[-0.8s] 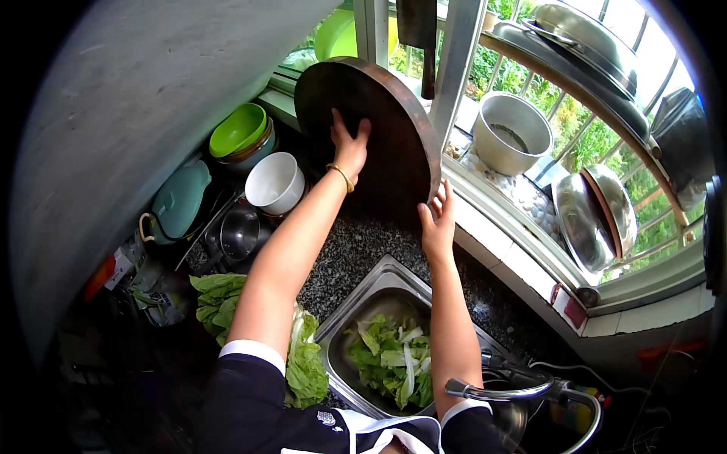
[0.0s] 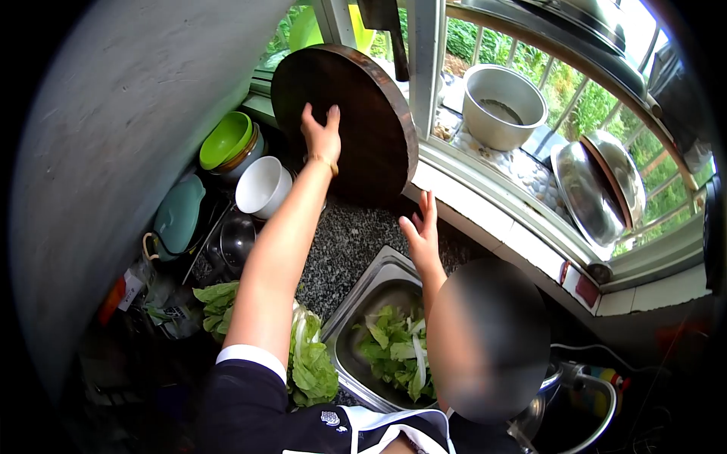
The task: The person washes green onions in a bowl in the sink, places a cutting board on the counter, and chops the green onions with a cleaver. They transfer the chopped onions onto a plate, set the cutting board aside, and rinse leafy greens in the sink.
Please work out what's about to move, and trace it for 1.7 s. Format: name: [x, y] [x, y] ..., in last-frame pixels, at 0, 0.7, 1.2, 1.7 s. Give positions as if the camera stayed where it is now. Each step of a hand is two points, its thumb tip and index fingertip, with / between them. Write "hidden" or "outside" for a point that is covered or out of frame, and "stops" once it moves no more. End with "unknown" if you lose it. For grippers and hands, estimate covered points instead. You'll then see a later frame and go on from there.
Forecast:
curved chrome faucet spout: [545, 388] [511, 405] [503, 397] [495, 389]
left hand: [335, 108]/[307, 105] [399, 335]/[409, 318] [392, 205]/[396, 200] [405, 226]/[408, 236]
right hand: [402, 219]/[431, 191] [427, 391]/[429, 386] [413, 369]/[415, 364] [417, 391]/[419, 386]

